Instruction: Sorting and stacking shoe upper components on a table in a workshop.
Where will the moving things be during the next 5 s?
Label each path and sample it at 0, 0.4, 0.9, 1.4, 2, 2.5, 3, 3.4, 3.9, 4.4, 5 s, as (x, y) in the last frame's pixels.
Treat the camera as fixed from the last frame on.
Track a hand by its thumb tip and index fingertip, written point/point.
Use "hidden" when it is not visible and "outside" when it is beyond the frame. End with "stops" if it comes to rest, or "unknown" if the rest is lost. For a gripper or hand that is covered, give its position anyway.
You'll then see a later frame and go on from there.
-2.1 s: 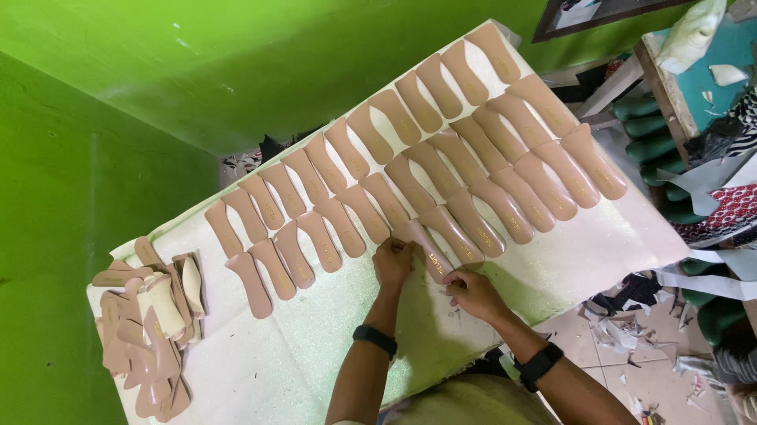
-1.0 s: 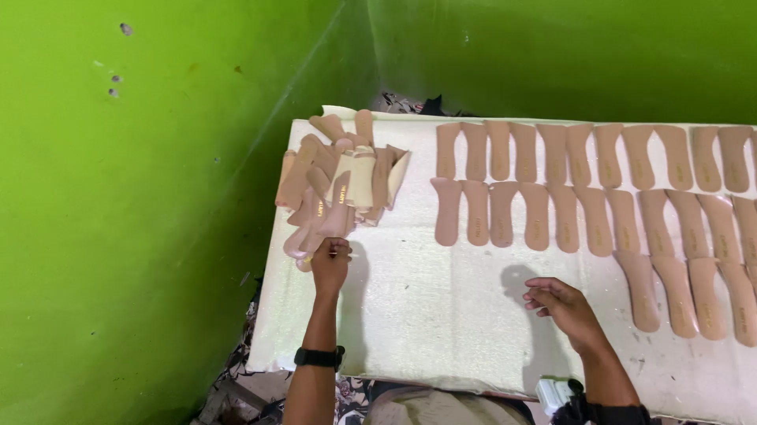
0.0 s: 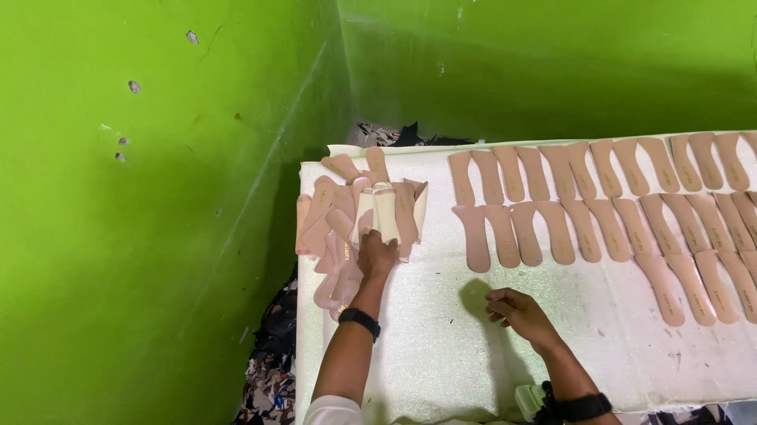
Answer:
tan insole with gold lettering: (386, 214) (386, 214) (386, 214) (383, 206) (386, 209) (376, 220) (378, 226) (382, 236) (437, 290) (439, 306) (485, 298)
tan insole with gold lettering: (365, 210) (365, 210) (365, 210) (367, 207) (369, 208) (370, 216) (368, 219) (366, 225) (427, 269) (420, 283) (402, 279)
left hand: (396, 242)/(380, 239) (392, 240)/(382, 236) (386, 240)/(377, 234) (392, 239)/(384, 234) (391, 228)/(383, 227) (380, 235)/(375, 234) (371, 238)/(367, 236) (372, 247)/(367, 241) (414, 289)/(415, 279) (411, 299)/(410, 291) (442, 292)/(446, 301)
right hand: (494, 302)/(488, 300) (486, 300)/(481, 297) (481, 297)/(476, 296) (482, 299)/(477, 298) (490, 305)/(485, 304) (482, 302)/(476, 302) (477, 301)/(471, 301) (466, 302)/(461, 300) (450, 288)/(440, 285) (449, 299)/(443, 305) (500, 317)/(492, 304)

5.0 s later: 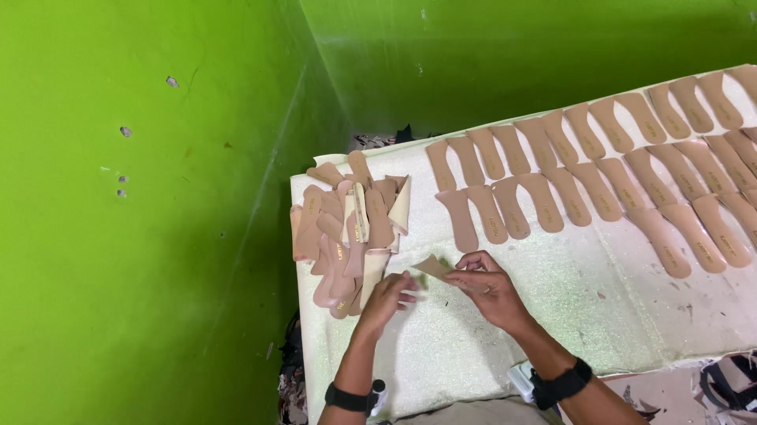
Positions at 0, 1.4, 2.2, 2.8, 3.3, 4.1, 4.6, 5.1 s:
tan insole with gold lettering: (438, 270) (601, 265) (597, 250) (604, 251) (609, 256) (610, 249) (606, 250) (613, 247)
left hand: (406, 274)/(414, 283) (578, 246)/(573, 246) (570, 231)/(563, 229) (576, 225)/(570, 223) (592, 227)/(596, 211) (604, 218)/(597, 211) (590, 227)/(581, 215) (593, 223)/(592, 211)
right hand: (455, 287)/(446, 275) (637, 292)/(625, 282) (632, 281)/(620, 267) (632, 277)/(621, 266) (629, 281)/(617, 272) (630, 276)/(618, 272) (628, 274)/(617, 271) (637, 274)/(625, 270)

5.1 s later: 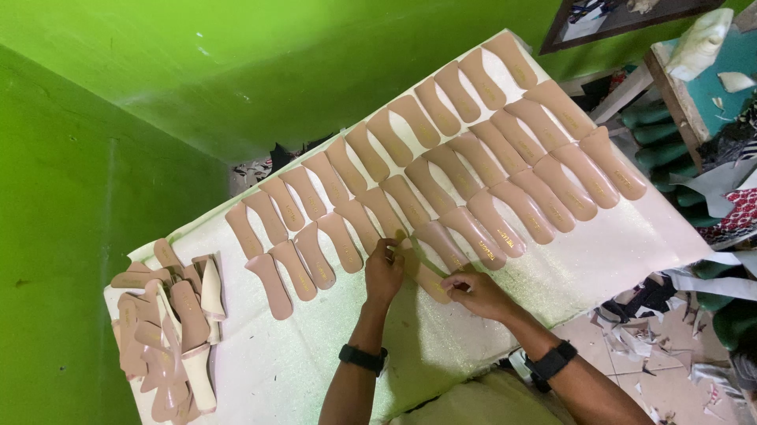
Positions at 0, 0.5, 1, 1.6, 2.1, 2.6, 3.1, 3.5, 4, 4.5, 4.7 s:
tan insole with gold lettering: (199, 378) (199, 378) (199, 378) (199, 378) (199, 378) (199, 378) (199, 378) (197, 367) (215, 341) (224, 368) (220, 369)
left hand: (398, 256)/(395, 243) (397, 247)/(393, 238) (400, 247)/(396, 241) (403, 251)/(398, 240) (400, 250)/(397, 244) (394, 262)/(389, 250) (279, 326)/(275, 318) (191, 394)/(176, 388) (207, 369)/(179, 356) (189, 373)/(192, 363) (183, 375)/(186, 364)
right hand: (451, 293)/(444, 287) (442, 293)/(438, 282) (444, 297)/(439, 285) (444, 299)/(439, 286) (450, 306)/(439, 284) (448, 310)/(441, 293) (381, 316)/(375, 300) (284, 352)/(282, 341) (241, 371)/(241, 362) (230, 375)/(232, 366) (210, 394)/(214, 389)

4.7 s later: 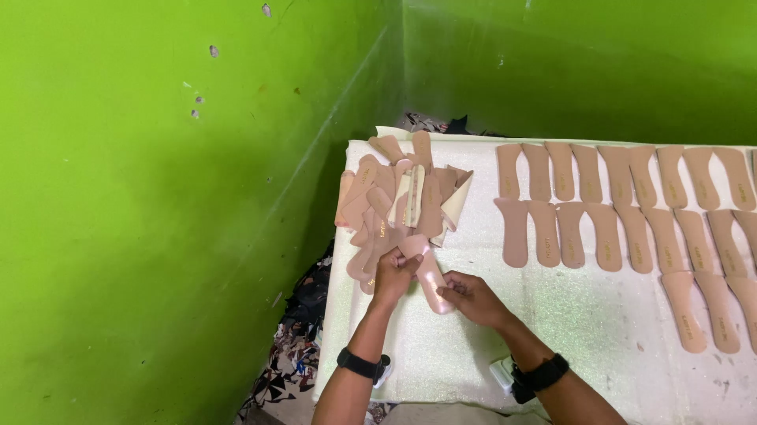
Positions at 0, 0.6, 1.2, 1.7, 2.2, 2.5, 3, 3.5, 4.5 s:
tan insole with gold lettering: (428, 274) (482, 287) (593, 316) (630, 318) (629, 317) (629, 317) (636, 319) (639, 318) (645, 317)
left hand: (420, 256)/(422, 250) (469, 262)/(471, 265) (597, 300)/(591, 297) (622, 299)/(610, 295) (618, 301)/(603, 293) (619, 301)/(606, 295) (622, 303)/(608, 295) (626, 304)/(611, 297) (629, 304)/(614, 298)
right hand: (439, 290)/(435, 288) (502, 309)/(495, 311) (614, 344)/(604, 342) (650, 350)/(655, 340) (653, 357)/(657, 353) (651, 360)/(654, 354) (673, 349)/(695, 329) (675, 342)/(698, 334) (649, 363)/(658, 337)

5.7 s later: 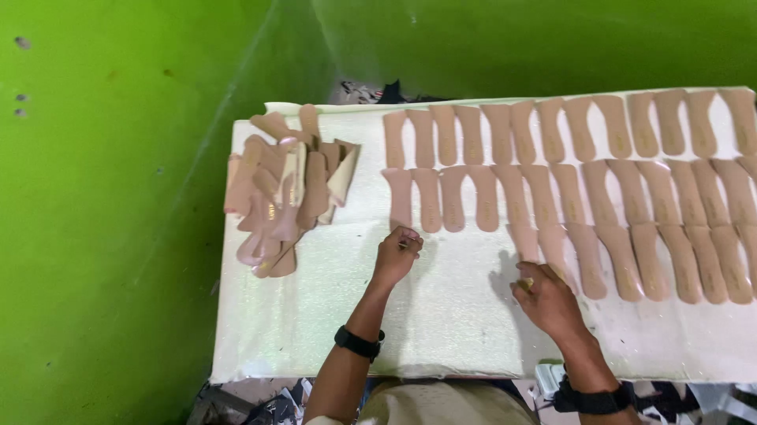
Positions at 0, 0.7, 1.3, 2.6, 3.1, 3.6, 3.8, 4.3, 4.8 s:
tan insole with gold lettering: (315, 189) (315, 189) (317, 175) (320, 182) (322, 182) (316, 180) (307, 198) (300, 233) (303, 269)
left hand: (417, 243)/(417, 238) (246, 246)/(246, 244) (243, 244)/(238, 238) (247, 245)/(242, 242) (246, 246)/(242, 243) (251, 238)/(248, 235) (263, 228)/(265, 223) (277, 246)/(275, 252) (276, 242)/(281, 242)
right hand: (514, 289)/(519, 265) (335, 227)/(336, 219) (313, 165)/(326, 149) (310, 182)/(336, 154) (314, 184)/(342, 160) (319, 175)/(322, 177) (311, 191)/(313, 193) (330, 230)/(331, 234) (331, 278)/(334, 275)

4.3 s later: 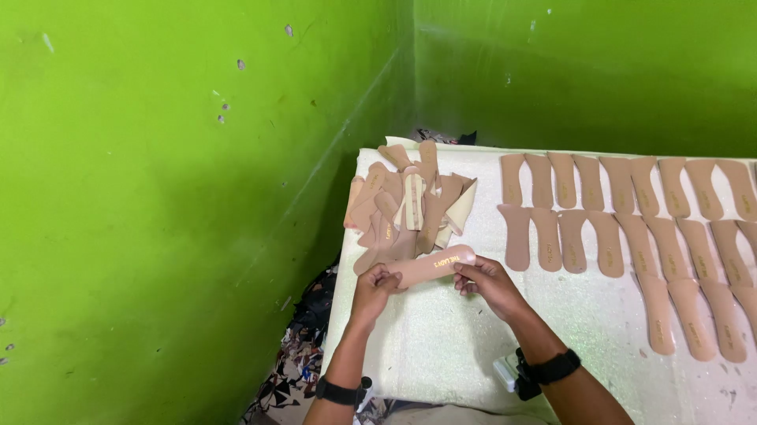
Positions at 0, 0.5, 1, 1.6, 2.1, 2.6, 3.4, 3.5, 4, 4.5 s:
tan insole with gold lettering: (428, 267) (437, 303) (453, 338) (477, 349) (484, 341) (516, 326) (607, 344) (616, 352) (640, 351) (629, 339)
left hand: (399, 276)/(396, 281) (410, 272)/(411, 273) (454, 296)/(452, 298) (473, 312)/(470, 318) (473, 300)/(476, 309) (506, 326)/(502, 331) (574, 341)/(562, 317) (583, 348)/(576, 326) (612, 347)/(610, 335) (596, 333)/(594, 323)
right hand: (458, 268)/(453, 271) (458, 315)/(459, 313) (456, 310)/(455, 314) (488, 308)/(485, 315) (489, 344)/(487, 347) (520, 344)/(517, 347) (609, 383)/(609, 377) (620, 387)/(623, 380) (652, 385)/(652, 380) (641, 381)/(629, 372)

